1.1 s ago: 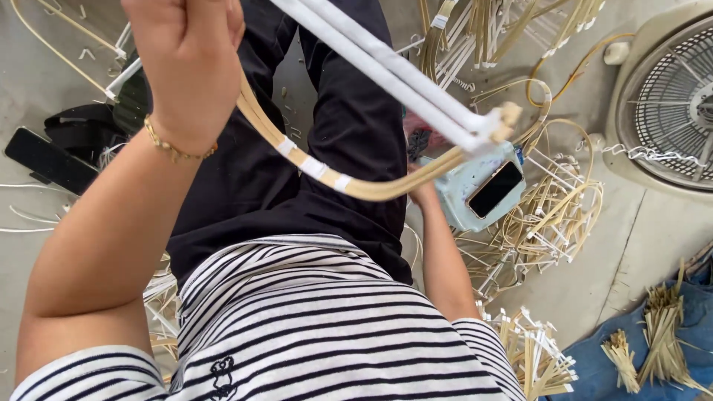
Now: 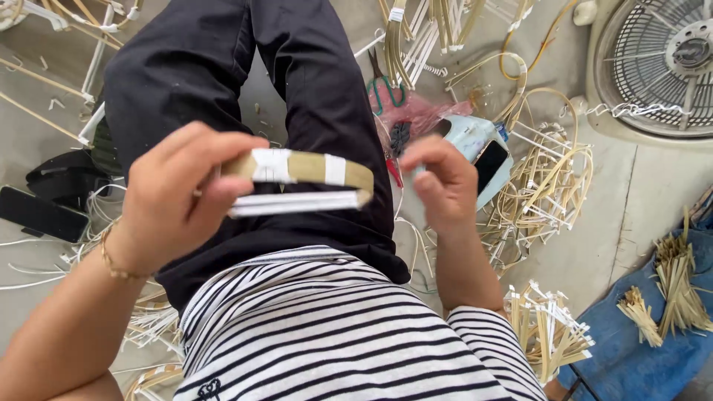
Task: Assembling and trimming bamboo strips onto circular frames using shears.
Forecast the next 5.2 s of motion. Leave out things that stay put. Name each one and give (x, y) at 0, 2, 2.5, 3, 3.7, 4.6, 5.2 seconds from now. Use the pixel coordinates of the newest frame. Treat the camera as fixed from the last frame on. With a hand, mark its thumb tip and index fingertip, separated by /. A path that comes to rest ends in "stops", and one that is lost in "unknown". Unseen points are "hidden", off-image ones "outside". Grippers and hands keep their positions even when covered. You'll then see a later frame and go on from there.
U-shaped bamboo frame with white crossbars: hidden hidden (420, 47) (302, 100) (278, 135) (281, 134) (299, 112)
right hand: (415, 172)/(397, 166) (379, 78)/(384, 60) (405, 78)/(415, 76) (356, 161)/(346, 146) (319, 143)/(316, 100) (337, 119)/(332, 94) (400, 97)/(381, 116)

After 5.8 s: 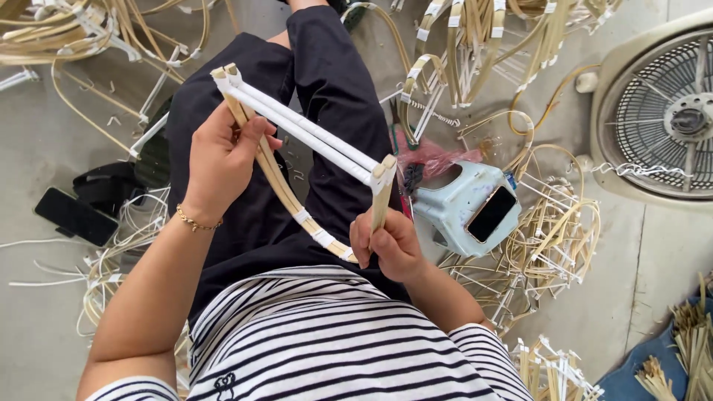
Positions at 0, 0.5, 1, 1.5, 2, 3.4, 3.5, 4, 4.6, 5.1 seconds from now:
U-shaped bamboo frame with white crossbars: (310, 173) (299, 167) (125, 23) hidden hidden hidden hidden hidden hidden hidden
U-shaped bamboo frame with white crossbars: (422, 98) (422, 98) (422, 98) (416, 65) (400, 116) (353, 160) (354, 161) (373, 105) (333, 119) (317, 140)
left hand: (261, 117)/(265, 118) (260, 125)/(268, 122) (87, 17)/(109, 33) (152, 91)/(132, 67) (282, 75)/(287, 60) (319, 156)/(317, 135) (318, 155)/(315, 138) (327, 171)/(330, 145) (264, 97)/(250, 47) (257, 98)/(255, 75)
right hand: (386, 233)/(369, 241) (373, 252)/(360, 259) (436, 120)/(432, 99) (383, 85)/(402, 75) (422, 161)/(408, 149) (385, 164)/(380, 141) (386, 163)/(382, 141) (440, 130)/(413, 110) (411, 147)/(377, 153) (381, 204)/(360, 192)

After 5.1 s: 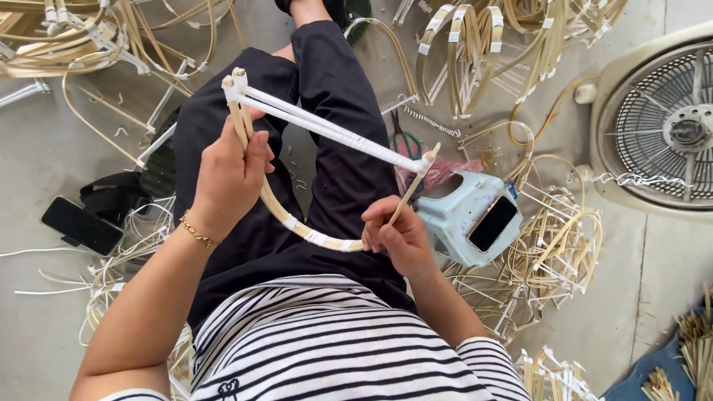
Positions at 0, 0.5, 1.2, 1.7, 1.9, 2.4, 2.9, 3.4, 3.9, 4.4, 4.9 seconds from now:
U-shaped bamboo frame with white crossbars: (323, 173) (312, 246) (317, 261) (302, 229) (282, 206) (349, 130) (416, 174) (367, 126) (389, 205) (343, 150) (387, 139)
small grey cloth with red trim: hidden (420, 176) hidden hidden hidden hidden hidden hidden hidden (393, 166) (349, 159)
left hand: (266, 133)/(263, 112) (287, 188)/(299, 154) (312, 203)/(312, 215) (308, 196)/(317, 208) (309, 193)/(316, 207) (279, 147)/(285, 113) (335, 232)/(351, 190) (305, 190)/(303, 149) (343, 210)/(354, 196) (336, 192)/(344, 185) (347, 191)/(357, 173)
right hand: (390, 228)/(369, 216) (358, 162)/(349, 148) (353, 149)/(393, 123) (366, 138)/(385, 107) (369, 143)/(398, 96) (384, 200)/(383, 153) (401, 158)/(400, 137) (391, 171)/(390, 142) (428, 143)/(421, 122) (381, 176)/(398, 167) (353, 197)/(354, 175)

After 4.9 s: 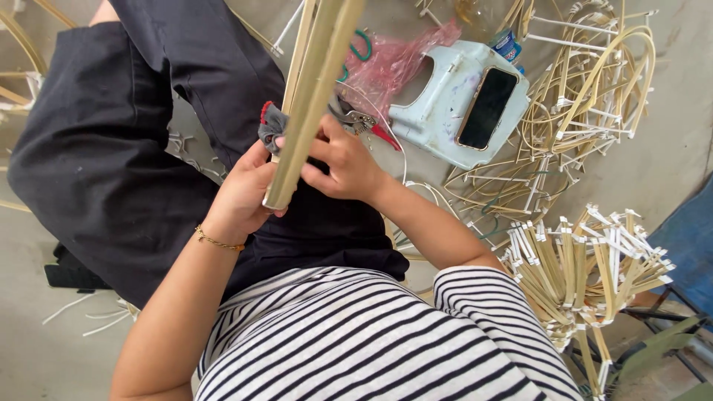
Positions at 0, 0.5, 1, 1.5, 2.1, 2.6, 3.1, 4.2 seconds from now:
U-shaped bamboo frame with white crossbars: (310, 78) (265, 69) (146, 53) hidden hidden hidden hidden hidden
U-shaped bamboo frame with white crossbars: outside outside outside (270, 20) (80, 133) outside hidden outside
small grey cloth with red trim: (273, 126) (279, 120) (313, 88) (324, 92) (337, 97) stops
left hand: (288, 162)/(298, 135) (270, 169)/(279, 143) (157, 144)/(165, 157) (106, 175)/(93, 165) (145, 177)/(96, 163) (142, 170)/(112, 132) (179, 213)/(130, 169) (259, 292)/(215, 292)
right hand: (303, 164)/(287, 141) (295, 110)/(284, 99) (324, 121)/(309, 88) (323, 86)/(317, 66) (362, 116)/(342, 90) (315, 150)/(304, 97) (251, 159)/(237, 130) (302, 88)/(277, 93)

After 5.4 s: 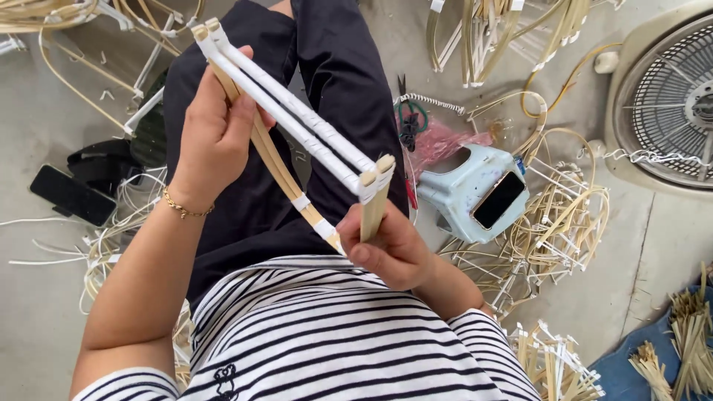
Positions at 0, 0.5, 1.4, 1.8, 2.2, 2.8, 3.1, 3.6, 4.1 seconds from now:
U-shaped bamboo frame with white crossbars: (295, 139) (298, 137) (451, 146) hidden hidden hidden hidden hidden hidden
U-shaped bamboo frame with white crossbars: (448, 33) (448, 33) (448, 33) (448, 33) (432, 9) (421, 125) (408, 135) (399, 143) (432, 95)
left hand: (248, 94)/(249, 57) (258, 97)/(255, 60) (344, 209)/(362, 167) (102, 50)/(119, 30) (195, 110)/(198, 99) (310, 113)/(313, 57) (314, 100)/(336, 70) (327, 114)/(328, 88) (285, 140)/(300, 133)
right hand: (359, 252)/(348, 227) (364, 248)/(351, 224) (492, 155)/(464, 127) (418, 78)/(436, 62) (396, 15)/(415, 7) (448, 110)/(425, 109) (439, 119)/(411, 91) (394, 131)/(393, 103) (460, 119)/(428, 103)

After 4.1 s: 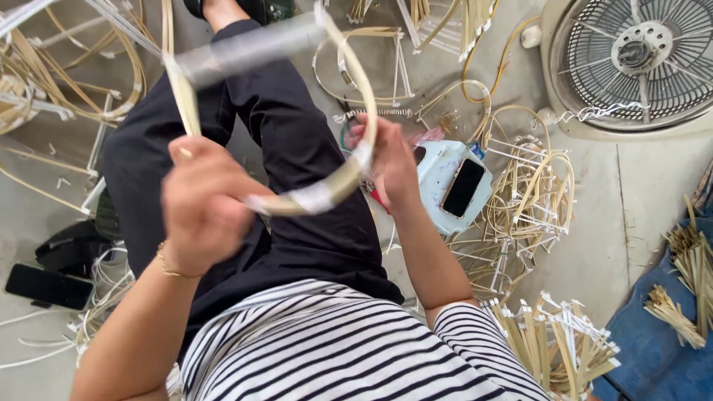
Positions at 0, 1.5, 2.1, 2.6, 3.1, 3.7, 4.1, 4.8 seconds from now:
U-shaped bamboo frame with white crossbars: (278, 117) (355, 117) (302, 105) (330, 121) (320, 120) (296, 101) (293, 104) (293, 108)
small grey cloth with red trim: (366, 133) (366, 133) (349, 126) (340, 94) (310, 79) (313, 76) (310, 74) (274, 161)
left hand: (219, 183)/(240, 175) (272, 165)/(267, 133) (280, 191)/(286, 155) (288, 181)/(297, 162) (268, 187)/(272, 157) (261, 185)/(261, 182) (258, 189)/(260, 167) (257, 176)/(257, 173)
right hand: (403, 130)/(374, 123) (421, 139)/(411, 115) (343, 134)/(356, 116) (349, 116)/(349, 85) (307, 106)/(319, 74) (313, 90)/(313, 61) (309, 94)/(306, 68) (294, 159)/(277, 145)

